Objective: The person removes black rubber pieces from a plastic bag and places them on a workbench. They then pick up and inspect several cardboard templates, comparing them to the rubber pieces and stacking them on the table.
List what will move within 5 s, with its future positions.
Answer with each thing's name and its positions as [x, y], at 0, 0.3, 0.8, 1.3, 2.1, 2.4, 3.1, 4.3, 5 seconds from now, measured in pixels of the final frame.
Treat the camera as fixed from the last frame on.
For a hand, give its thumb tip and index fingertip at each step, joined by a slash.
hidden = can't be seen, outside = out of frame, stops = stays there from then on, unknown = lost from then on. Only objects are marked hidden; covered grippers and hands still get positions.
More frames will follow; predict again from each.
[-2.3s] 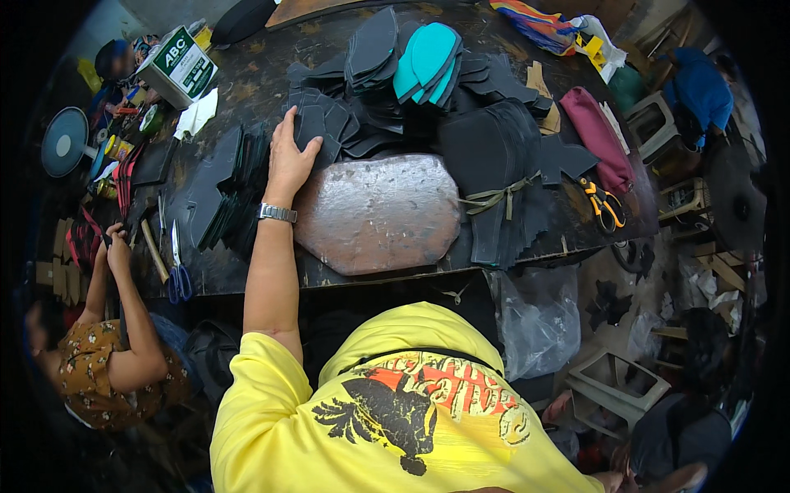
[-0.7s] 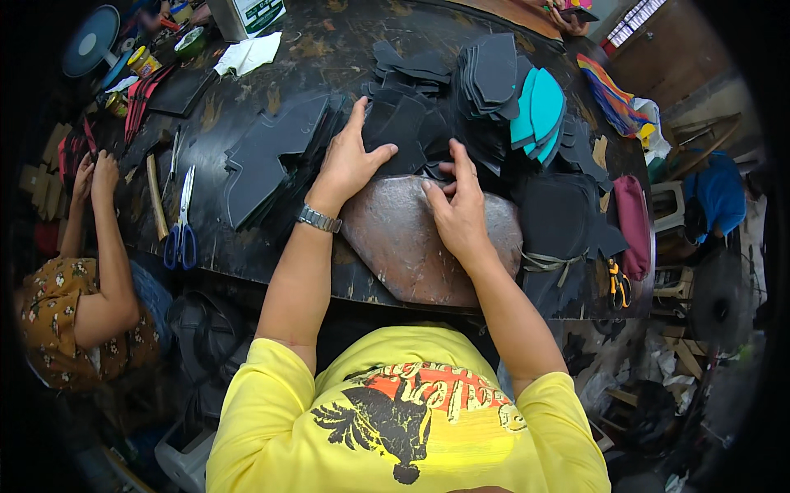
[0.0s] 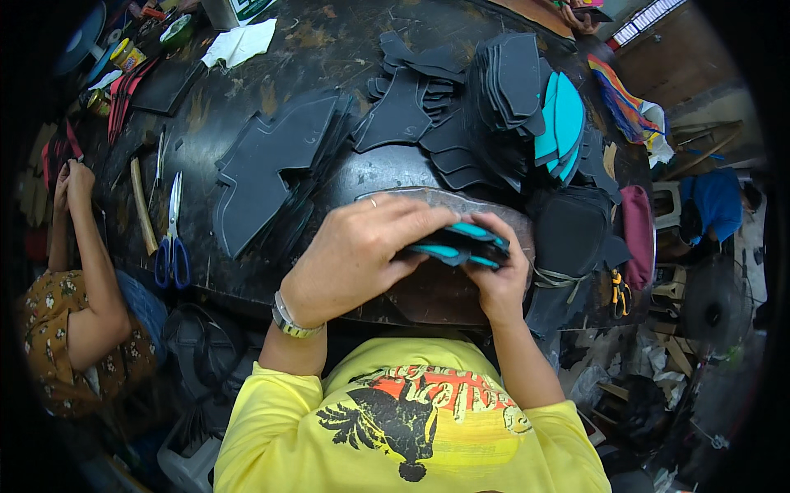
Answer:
stack of black rubber pieces: [454, 243] [476, 256] [438, 255] [463, 243] [451, 257] [447, 257] [410, 147] [431, 148] [431, 148]
left hand: [415, 252]/[448, 216] [444, 269]/[495, 203] [427, 286]/[409, 196] [409, 219]/[423, 205] [341, 215]/[391, 228] [338, 217]/[397, 225] [396, 177]/[370, 143] [398, 194]/[371, 142] [431, 213]/[435, 177]
right hand: [457, 262]/[474, 215] [455, 279]/[485, 231] [452, 278]/[476, 235] [481, 264]/[522, 206] [466, 274]/[500, 204] [455, 268]/[479, 211] [450, 260]/[493, 205] [428, 269]/[433, 233] [427, 271]/[428, 239]

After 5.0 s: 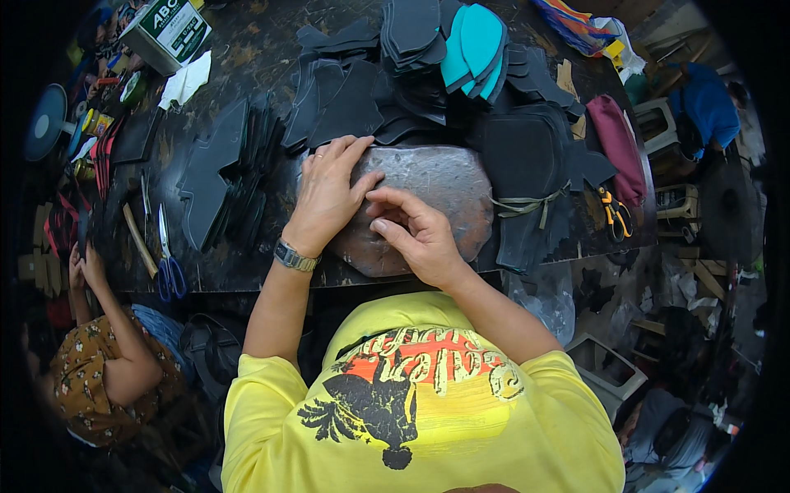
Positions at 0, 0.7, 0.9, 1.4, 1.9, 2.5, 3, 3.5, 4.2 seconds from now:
stack of black rubber pieces: [346, 108] [328, 95] [326, 106] stops
notched black rubber piece: [591, 166] [591, 166] [591, 166] [591, 166] [580, 167] [611, 178] [518, 193] [453, 199] [324, 164]
left hand: [374, 173]/[368, 139] [375, 135]/[369, 104] [379, 148]/[378, 104] [444, 248]/[459, 215] [459, 220]/[471, 196] [450, 208]/[461, 192] [447, 206]/[455, 183] [390, 207]/[398, 196] [274, 237]/[269, 204]
right hand: [377, 227]/[370, 196] [378, 224]/[370, 195] [376, 222]/[367, 195] [583, 195]/[584, 185] [583, 176]/[605, 153] [639, 193]/[644, 189] [572, 193]/[562, 184] [508, 213]/[508, 185] [406, 133]/[394, 120]

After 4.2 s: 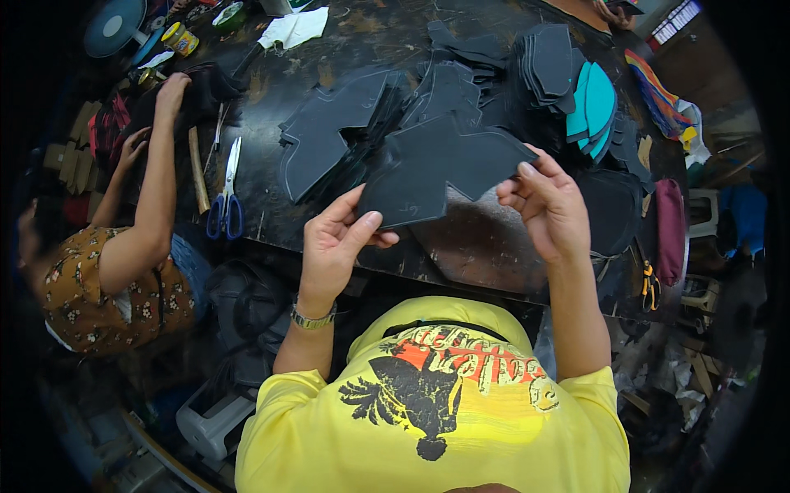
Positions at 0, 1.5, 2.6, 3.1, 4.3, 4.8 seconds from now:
notched black rubber piece: [444, 163] [442, 198] [396, 145] [508, 215] stops
multicolored striped plastic bag: [654, 96] [654, 96] [654, 96] [654, 96] [680, 113] [670, 151]
left hand: [373, 215]/[374, 180] [373, 230]/[374, 209] [276, 184]/[269, 151] [424, 216]/[429, 193] [431, 208]/[437, 193] [434, 205]/[441, 189]
right hand: [527, 165]/[518, 148] [487, 200]/[483, 184] [476, 219]/[463, 213] [632, 265]/[624, 248] [717, 121]/[712, 118] [686, 161]/[686, 171]

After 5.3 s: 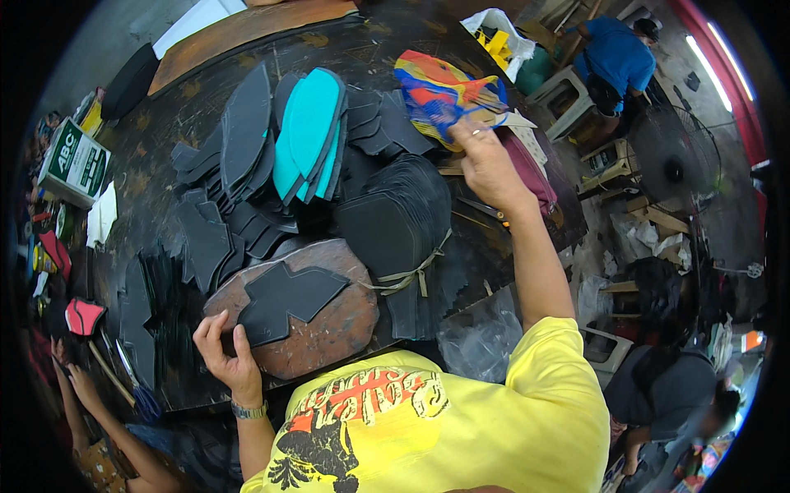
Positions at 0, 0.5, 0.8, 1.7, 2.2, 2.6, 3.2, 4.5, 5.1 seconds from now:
small brown cardboard template: hidden hidden hidden [462, 104] [468, 112] [507, 111] [468, 262] [290, 296] [290, 296]
left hand: [237, 326]/[225, 313] [450, 198]/[451, 163] [420, 157]/[410, 153] [418, 106]/[428, 56] [422, 115]/[447, 99] [411, 128]/[426, 101] [386, 244]/[385, 192] [257, 346]/[246, 325] [249, 340]/[239, 324]
right hand: [466, 156]/[448, 129] [439, 173]/[414, 153] [486, 142]/[466, 132] [460, 82]/[470, 82] [463, 88]/[474, 75] [529, 135]/[533, 117] [520, 233]/[515, 206] [421, 223]/[419, 195] [458, 68]/[452, 56]

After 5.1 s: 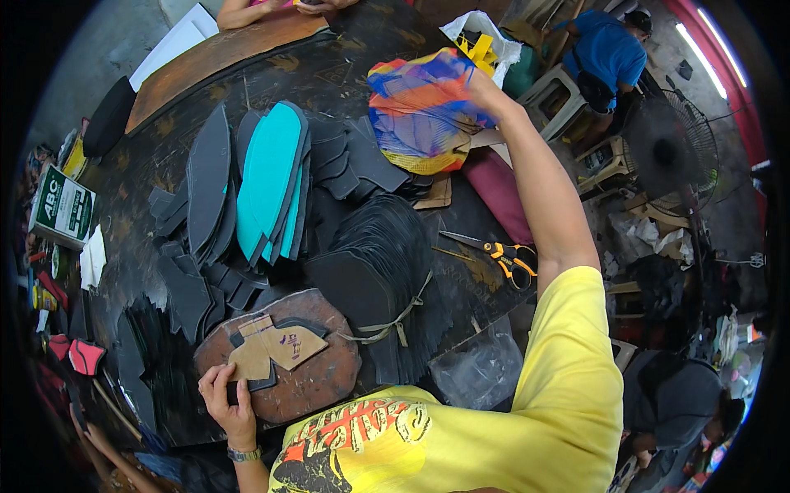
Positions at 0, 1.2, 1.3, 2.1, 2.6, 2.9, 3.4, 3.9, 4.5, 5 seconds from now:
multicolored striped plastic bag: [427, 111] [414, 123] [412, 123] [416, 114] [407, 118] [407, 118] [407, 119] [408, 117] [408, 116] [417, 123]
right hand: [438, 82]/[430, 69] [447, 116]/[455, 106] [453, 106]/[457, 98] [459, 80]/[450, 70] [442, 98]/[438, 83] [419, 135]/[430, 105] [423, 122]/[427, 104] [395, 103]/[403, 94] [376, 94]/[377, 92] [421, 124]/[413, 95]

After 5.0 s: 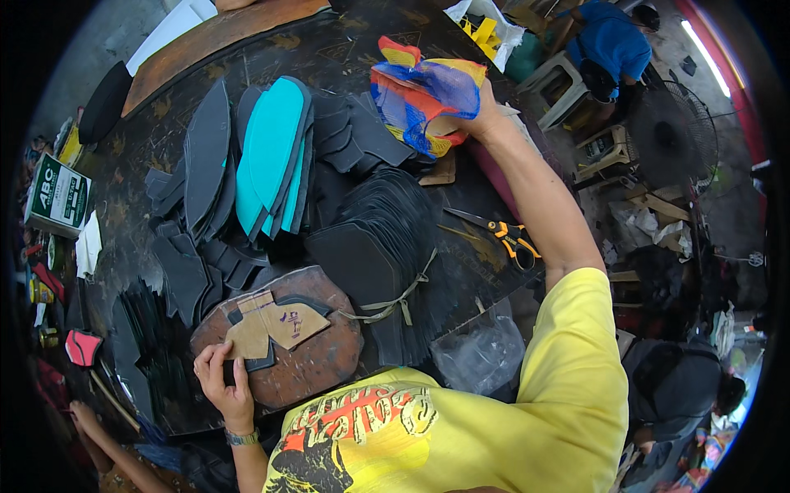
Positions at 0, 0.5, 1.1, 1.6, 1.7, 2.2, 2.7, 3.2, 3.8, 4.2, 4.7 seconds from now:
large glossy cardboard template: [447, 126] [444, 121] [532, 143] [401, 280] [358, 292] [290, 333] [284, 334] [509, 132] [470, 100] [446, 109] [469, 105]
left hand: [237, 360]/[227, 346] [239, 359]/[229, 344] [238, 353]/[228, 340] [276, 392]/[264, 374] [305, 402]/[300, 374] [281, 372]/[296, 349] [277, 370]/[290, 350] [244, 377]/[230, 363] [254, 370]/[238, 348] [248, 367]/[240, 353] [251, 367]/[243, 361]
right hand: [425, 101]/[418, 72] [428, 89]/[418, 72] [589, 165]/[583, 156] [442, 350]/[431, 372] [415, 348]/[385, 383] [351, 380]/[318, 401] [340, 386]/[311, 400] [533, 147]/[525, 129] [497, 102]/[482, 87] [471, 119]/[456, 99] [476, 225]/[464, 197]

